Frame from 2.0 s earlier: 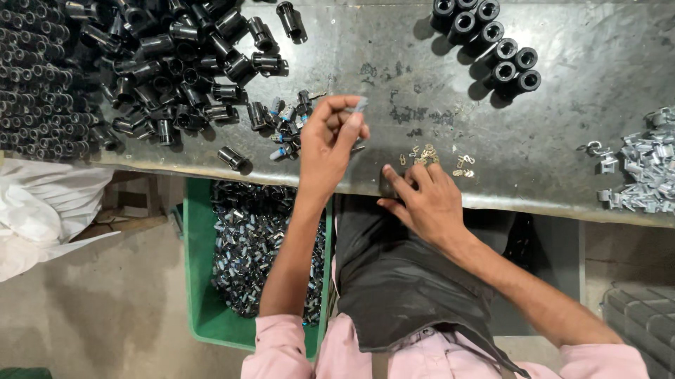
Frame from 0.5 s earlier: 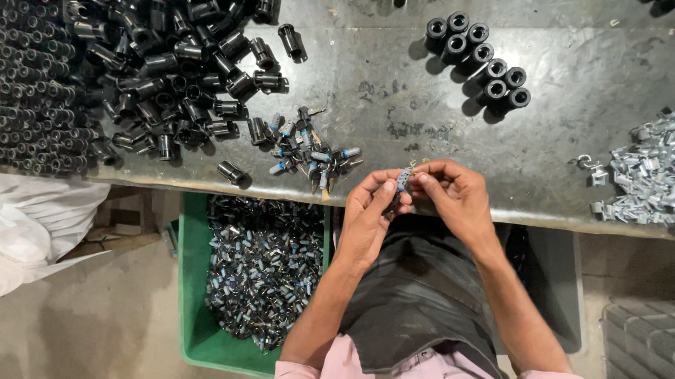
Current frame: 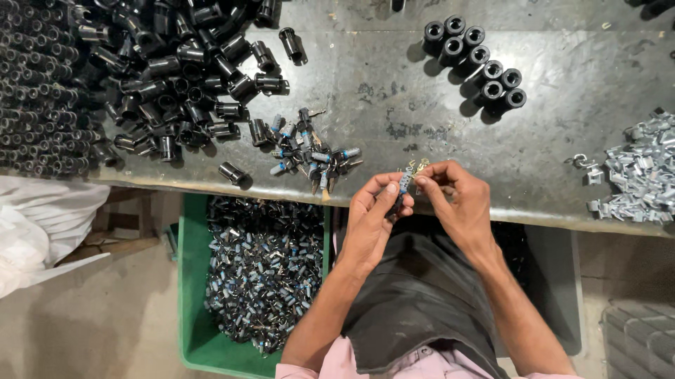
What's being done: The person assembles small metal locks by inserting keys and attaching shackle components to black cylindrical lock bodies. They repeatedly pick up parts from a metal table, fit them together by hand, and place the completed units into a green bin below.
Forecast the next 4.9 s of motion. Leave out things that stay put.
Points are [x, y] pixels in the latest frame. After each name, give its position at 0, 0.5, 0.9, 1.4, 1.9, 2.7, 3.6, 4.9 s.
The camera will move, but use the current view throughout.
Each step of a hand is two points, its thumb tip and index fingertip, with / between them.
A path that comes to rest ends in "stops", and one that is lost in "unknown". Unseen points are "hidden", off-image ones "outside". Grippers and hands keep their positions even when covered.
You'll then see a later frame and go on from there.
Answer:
black cylindrical lock body: [397, 4] [397, 4] [397, 4] [429, 70] [456, 101] [566, 256] hidden hidden
black cylindrical lock body: [489, 93] [489, 93] [489, 93] [489, 93] [489, 93] [489, 93] [489, 93] [452, 169]
grey lock core with key: [404, 186] [414, 189] [491, 173] [461, 122] [467, 123] hidden hidden hidden
grey lock core with key: hidden hidden hidden hidden hidden hidden [371, 195] [473, 175]
left hand: [393, 185]/[403, 178] [403, 191]/[409, 181] [412, 71]/[392, 48] [420, 91]/[437, 57] [429, 111]/[445, 90] [342, 136]/[345, 115] [363, 191]/[371, 182] [443, 192]/[467, 152]
right hand: [424, 178]/[424, 172] [426, 188]/[432, 179] [494, 174]/[471, 167] [467, 134]/[452, 112] [448, 117]/[457, 103] [574, 230]/[558, 219] [396, 213]/[398, 206] [479, 182]/[480, 163]

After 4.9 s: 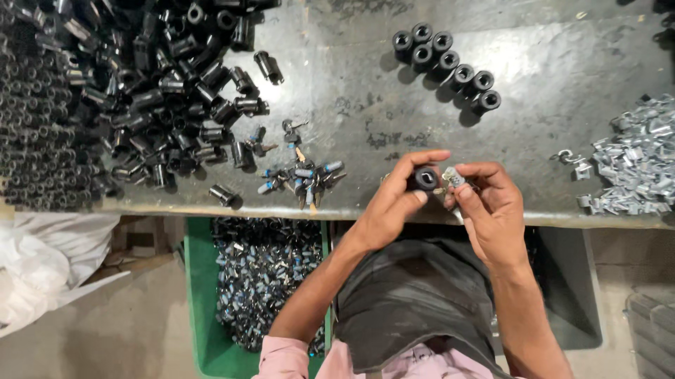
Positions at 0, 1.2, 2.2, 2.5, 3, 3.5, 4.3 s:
black cylindrical lock body: [402, 44] [402, 44] [402, 44] [402, 44] [402, 44] [404, 133] [454, 224]
grey lock core with key: hidden hidden [342, 199] [368, 201] [454, 184] [437, 160] [477, 225]
left hand: [425, 201]/[442, 159] [292, 148]/[280, 141] [330, 193]/[345, 184] [355, 199]/[366, 193] [395, 114]/[378, 87] [406, 142]/[414, 121] [440, 253]/[445, 203]
right hand: [460, 187]/[459, 168] [379, 212]/[379, 185] [370, 221]/[364, 209] [381, 204]/[388, 196] [464, 194]/[444, 182] [446, 167]/[429, 142] [447, 237]/[453, 219]

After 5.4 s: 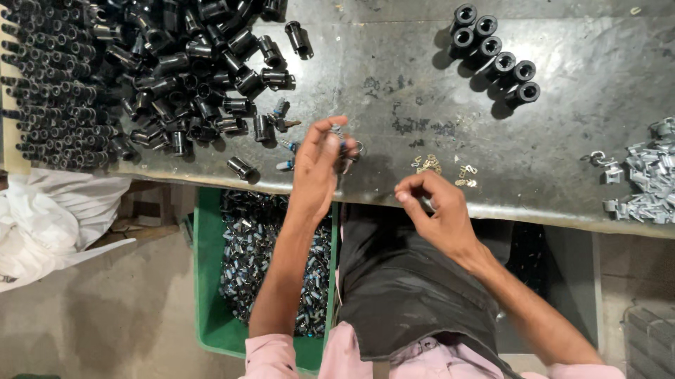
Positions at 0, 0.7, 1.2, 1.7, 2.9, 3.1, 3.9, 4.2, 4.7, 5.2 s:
black cylindrical lock body: [461, 42] [461, 42] [470, 61] [445, 179] hidden hidden hidden hidden hidden hidden
black cylindrical lock body: [464, 18] [464, 18] [464, 18] [464, 18] [464, 18] [464, 18] [464, 18] [464, 18] [466, 33] [466, 161]
grey lock core with key: [340, 139] [441, 168] [513, 166] [464, 193] hidden hidden hidden hidden hidden hidden
grey lock core with key: hidden hidden hidden hidden hidden [356, 135] [410, 180] [447, 179] [522, 166] [483, 179]
left hand: [334, 139]/[343, 127] [428, 171]/[430, 170] [472, 83]/[474, 63] [428, 170]/[443, 160] [365, 144]/[356, 132] [363, 141]/[355, 129] [399, 182]/[408, 173] [433, 186]/[435, 184] [464, 45]/[472, 15] [440, 158]/[458, 143]
right hand: [399, 197]/[399, 191] [441, 171]/[434, 157] [511, 160]/[499, 147] [446, 192]/[448, 175] [380, 193]/[409, 157] [388, 194]/[413, 157] [423, 181]/[434, 176] [452, 182]/[445, 165] [516, 161]/[506, 152] [461, 176]/[465, 162]

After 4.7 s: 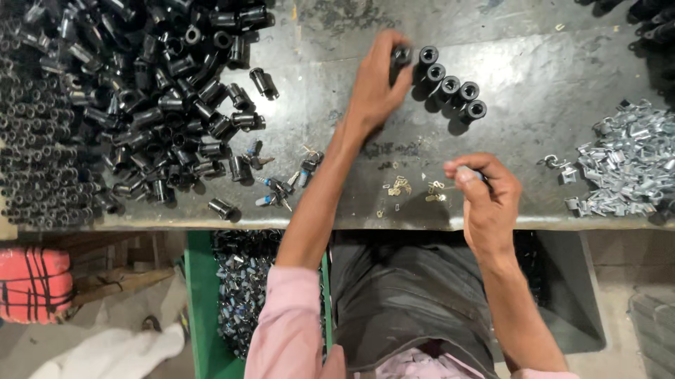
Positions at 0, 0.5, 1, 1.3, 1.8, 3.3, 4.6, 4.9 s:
black cylindrical lock body: [400, 61] [402, 181] [378, 199] [476, 243] hidden hidden hidden hidden
grey lock core with key: [469, 174] [436, 190] hidden hidden hidden hidden hidden hidden
grey lock core with key: [306, 174] [306, 174] [306, 174] [306, 174] [301, 168] [344, 194] [370, 200] [385, 195]
left hand: [406, 68]/[407, 42] [396, 175]/[408, 160] [385, 182]/[394, 165] [459, 264]/[465, 225] [306, 175]/[294, 167] [342, 199]/[347, 188] [365, 204]/[372, 192] [381, 204]/[387, 191]
right hand: [463, 170]/[454, 162] [416, 189]/[417, 177] [403, 196]/[402, 186] [484, 253]/[483, 227] [378, 177]/[383, 153] [366, 189]/[366, 185] [385, 194]/[391, 188] [397, 195]/[403, 187]

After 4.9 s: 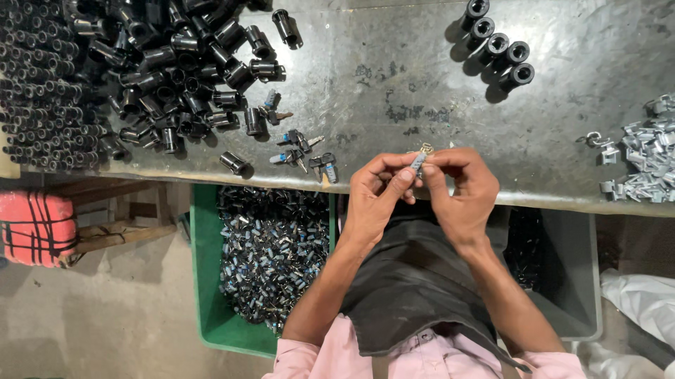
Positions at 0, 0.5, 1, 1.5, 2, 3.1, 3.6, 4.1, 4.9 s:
black cylindrical lock body: [518, 77] [527, 80] [465, 161] [471, 177] hidden hidden hidden hidden hidden
black cylindrical lock body: [476, 11] [476, 11] [476, 11] [476, 11] [476, 11] [476, 11] [460, 21] [449, 167] [494, 238]
grey lock core with key: [418, 163] [592, 156] [481, 161] [484, 189] hidden hidden hidden hidden hidden
grey lock core with key: [271, 101] [271, 101] [271, 101] [271, 101] hidden [463, 161] [523, 141] [463, 178] hidden
left hand: [409, 173]/[416, 161] [530, 91]/[529, 80] [459, 174]/[475, 152] [446, 191]/[463, 170] [271, 103]/[264, 92] [447, 149]/[442, 150] [455, 35]/[462, 14] [431, 161]/[442, 145] [452, 273]/[465, 219]
right hand: [428, 165]/[436, 157] [583, 158]/[563, 155] [474, 172]/[480, 152] [471, 189]/[481, 177] [383, 190]/[388, 162] [465, 161]/[458, 150] [511, 145]/[501, 130] [442, 173]/[452, 165] [494, 244]/[491, 222]

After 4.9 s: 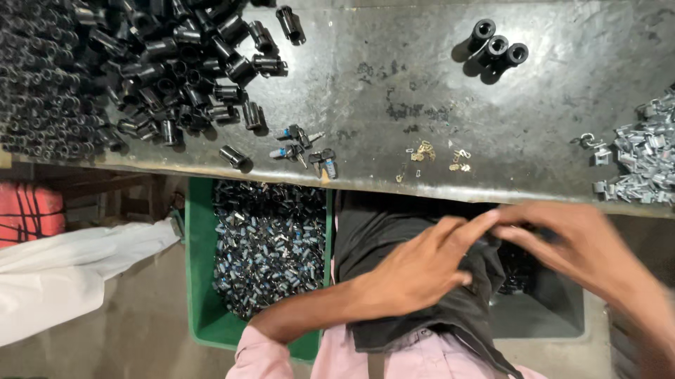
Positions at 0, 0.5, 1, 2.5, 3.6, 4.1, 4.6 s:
black cylindrical lock body: [481, 34] [481, 34] [481, 34] [481, 34] [462, 195] [488, 244] hidden
grey lock core with key: [281, 153] [282, 139] [283, 127] [546, 150] [474, 200] hidden hidden
grey lock core with key: [287, 134] [287, 134] [287, 134] [287, 134] [287, 134] [287, 134] [294, 147]
left hand: [453, 264]/[468, 210] [274, 132]/[271, 123] [293, 121]/[287, 113] [489, 43]/outside [434, 193]/[449, 167] [408, 232]/[414, 187] [289, 158]/[281, 140]
right hand: [496, 235]/[493, 213] [424, 179]/[419, 160] [407, 192]/[408, 182] [538, 155]/[524, 146] [449, 205]/[453, 191] [505, 230]/[497, 216] [390, 196]/[398, 158]

